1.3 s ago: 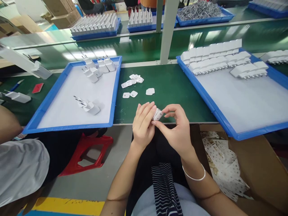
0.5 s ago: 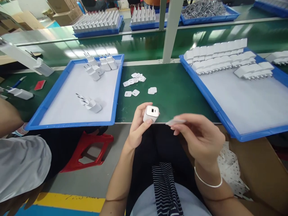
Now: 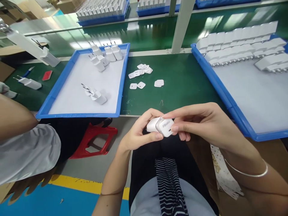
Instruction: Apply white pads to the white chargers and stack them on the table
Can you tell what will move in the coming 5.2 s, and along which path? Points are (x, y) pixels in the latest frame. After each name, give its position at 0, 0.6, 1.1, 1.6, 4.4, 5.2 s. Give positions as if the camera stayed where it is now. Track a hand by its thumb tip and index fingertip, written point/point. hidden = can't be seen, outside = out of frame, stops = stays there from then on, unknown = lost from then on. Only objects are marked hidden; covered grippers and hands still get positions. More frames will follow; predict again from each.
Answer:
left hand: (162, 139)/(165, 122) (167, 141)/(167, 125) (169, 145)/(171, 129) (168, 143)/(171, 128) unknown
right hand: (169, 127)/(163, 119) (168, 130)/(162, 122) (170, 133)/(165, 116) (169, 132)/(166, 119) (194, 118)/(195, 92) (272, 49)/outside

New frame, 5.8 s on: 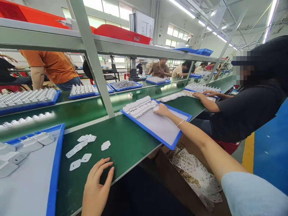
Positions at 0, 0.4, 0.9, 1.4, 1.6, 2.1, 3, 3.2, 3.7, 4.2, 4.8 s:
white charger: hidden (145, 135) (131, 164) (103, 191) (106, 189) outside (117, 179) (120, 178) (122, 178) (123, 179) (124, 180)
white charger: hidden (143, 145) (125, 180) (92, 214) (96, 210) (90, 213) (108, 198) (112, 198) (115, 198) (116, 200) (117, 201)
white printed pad: (106, 145) (106, 145) (106, 145) (109, 149) (109, 151) (112, 175) (126, 155) (125, 168) (120, 177) (121, 179) (123, 179)
white printed pad: hidden hidden hidden hidden hidden hidden (110, 169) (111, 169) (113, 168) (115, 169) (116, 170)
left hand: (113, 169)/(113, 167) (134, 167)/(124, 152) (140, 168)/(129, 156) (112, 193)/(102, 181) (115, 191)/(106, 180) outside/(104, 194) (126, 182)/(117, 169) (124, 182)/(117, 170) (125, 183)/(119, 170) (126, 184)/(121, 171) (125, 186)/(121, 171)
right hand: (154, 109)/(156, 107) (140, 151)/(146, 129) (129, 186)/(134, 159) (111, 148)/(109, 145) (111, 151)/(110, 149) (112, 178)/(115, 169) (128, 158)/(127, 150) (129, 169)/(124, 160) (125, 180)/(121, 170) (125, 182)/(121, 171) (126, 182)/(122, 166)

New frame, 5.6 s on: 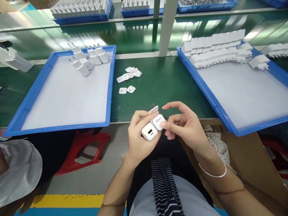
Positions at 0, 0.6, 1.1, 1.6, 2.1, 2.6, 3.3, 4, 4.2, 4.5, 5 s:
white charger: (159, 122) (160, 128) (160, 122) (161, 119) (163, 118) (165, 120) (163, 120) (159, 120) (157, 122) (160, 122) (161, 118)
white charger: (149, 131) (146, 131) (151, 130) (152, 130) (155, 130) (156, 130) (157, 128) (148, 126) (145, 127) (148, 129) (128, 137)
white printed pad: (159, 122) (160, 128) (161, 123) (162, 118) (164, 117) (166, 120) (163, 119) (159, 121) (157, 121) (160, 122) (165, 118)
white printed pad: (153, 110) (160, 115) (164, 123) (155, 130) (157, 130) (158, 129) (158, 128) (148, 126) (145, 126) (148, 128) (127, 137)
left hand: (162, 127)/(160, 115) (167, 142)/(164, 122) (164, 128)/(164, 116) (165, 128)/(165, 115) (166, 127)/(167, 115) (167, 126)/(169, 115) (164, 125)/(167, 115) (163, 126)/(163, 114) (163, 128)/(162, 114) (167, 132)/(165, 115) (143, 139)/(141, 132)
right hand: (158, 127)/(163, 111) (164, 119)/(158, 112) (169, 122)/(163, 116) (160, 131)/(156, 124) (162, 129)/(158, 123) (163, 129)/(166, 120) (162, 127)/(168, 118) (161, 122)/(167, 118) (167, 119)/(172, 112) (159, 130)/(162, 110) (161, 122)/(162, 107)

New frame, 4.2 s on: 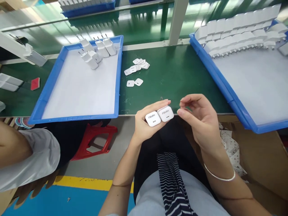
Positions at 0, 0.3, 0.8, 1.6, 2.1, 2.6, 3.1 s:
white charger: (166, 114) (168, 114) (170, 110) (109, 104) (112, 107) (110, 101) (109, 105)
white charger: (153, 119) (155, 120) (137, 127) (106, 140) (95, 127) (84, 109) (96, 108)
white printed pad: (166, 113) (169, 114) (174, 110) hidden hidden hidden hidden
white printed pad: (153, 118) (155, 120) (135, 127) (95, 147) (81, 129) hidden hidden
left hand: (171, 121)/(171, 105) (176, 124)/(174, 106) (151, 130)/(148, 124) (90, 138)/(107, 137) (72, 135)/(71, 125) (91, 112)/(83, 103) (96, 114)/(96, 98)
right hand: (176, 112)/(182, 104) (167, 122)/(171, 101) (169, 115)/(171, 99) (97, 111)/(92, 107) (105, 115)/(94, 105) (106, 109)/(88, 91) (109, 105)/(90, 96)

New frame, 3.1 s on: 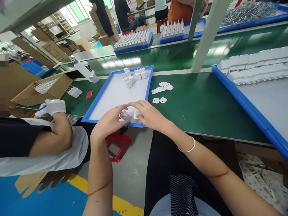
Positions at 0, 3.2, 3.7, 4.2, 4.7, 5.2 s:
white charger: hidden outside outside (255, 117) (176, 120) (162, 125)
white charger: hidden outside outside outside (232, 118) (171, 119)
right hand: (139, 114)/(128, 106) outside outside (242, 128)/(272, 111) (225, 119)/(226, 106) (180, 121)/(175, 116)

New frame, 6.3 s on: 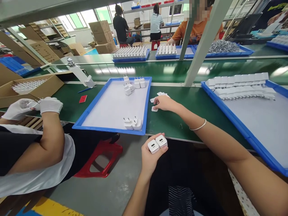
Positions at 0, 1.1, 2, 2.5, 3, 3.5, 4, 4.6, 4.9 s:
white charger: (153, 146) (171, 137) (184, 148) (186, 150) (187, 152) (187, 151) (183, 148) (177, 143) (183, 132)
white charger: (161, 141) (183, 136) (193, 139) (196, 141) (196, 143) (195, 142) (191, 140) (189, 140) (192, 127)
white printed pad: (156, 103) (189, 122) (204, 141) (200, 140) (199, 142) (198, 141) (194, 139) (190, 139) (192, 126)
white printed pad: (154, 109) (188, 126) (193, 127) (196, 127) (197, 130) (197, 129) (193, 128) (197, 125) (210, 130)
left hand: (168, 147)/(161, 135) (191, 146)/(185, 131) (195, 147)/(198, 131) (194, 147)/(199, 132) (192, 147)/(200, 135) (193, 146)/(200, 135) (193, 146)/(196, 134) (192, 148)/(191, 134) (195, 133)/(195, 120)
right hand: (154, 109)/(155, 106) (194, 122)/(187, 117) (207, 144)/(204, 133) (203, 144)/(199, 133) (202, 147)/(206, 137) (199, 144)/(205, 136) (195, 143)/(202, 137) (197, 126)/(194, 128) (209, 129)/(204, 124)

